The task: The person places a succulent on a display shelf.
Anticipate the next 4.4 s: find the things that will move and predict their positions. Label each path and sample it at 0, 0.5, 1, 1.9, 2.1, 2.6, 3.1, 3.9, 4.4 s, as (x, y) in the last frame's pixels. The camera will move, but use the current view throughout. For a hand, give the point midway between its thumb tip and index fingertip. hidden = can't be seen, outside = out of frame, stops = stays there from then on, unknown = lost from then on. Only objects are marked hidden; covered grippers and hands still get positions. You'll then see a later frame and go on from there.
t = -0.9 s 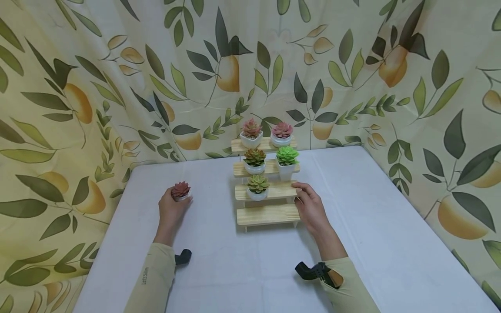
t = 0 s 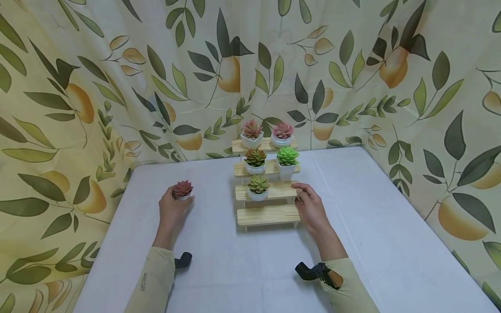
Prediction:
dark red succulent in white pot: (183, 190) (190, 191) (198, 193) (214, 201) (218, 203) (227, 209) (238, 213) (263, 214) (270, 210)
left hand: (195, 191) (203, 192) (211, 193) (227, 202) (231, 204) (240, 209) (251, 213) (275, 214) (281, 210)

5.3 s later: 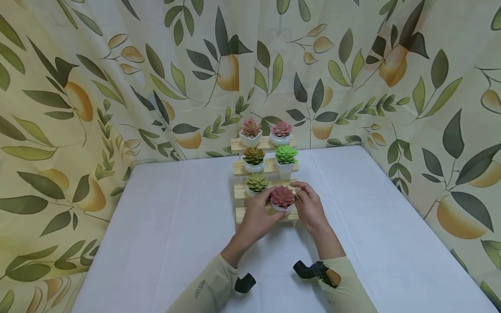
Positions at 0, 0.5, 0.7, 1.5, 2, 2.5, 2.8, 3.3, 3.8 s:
dark red succulent in white pot: (283, 199) (290, 195) (291, 192) (289, 185) stops
left hand: (294, 200) (299, 194) (299, 192) (297, 184) (296, 182) (294, 181) (295, 185) (298, 202) (290, 230)

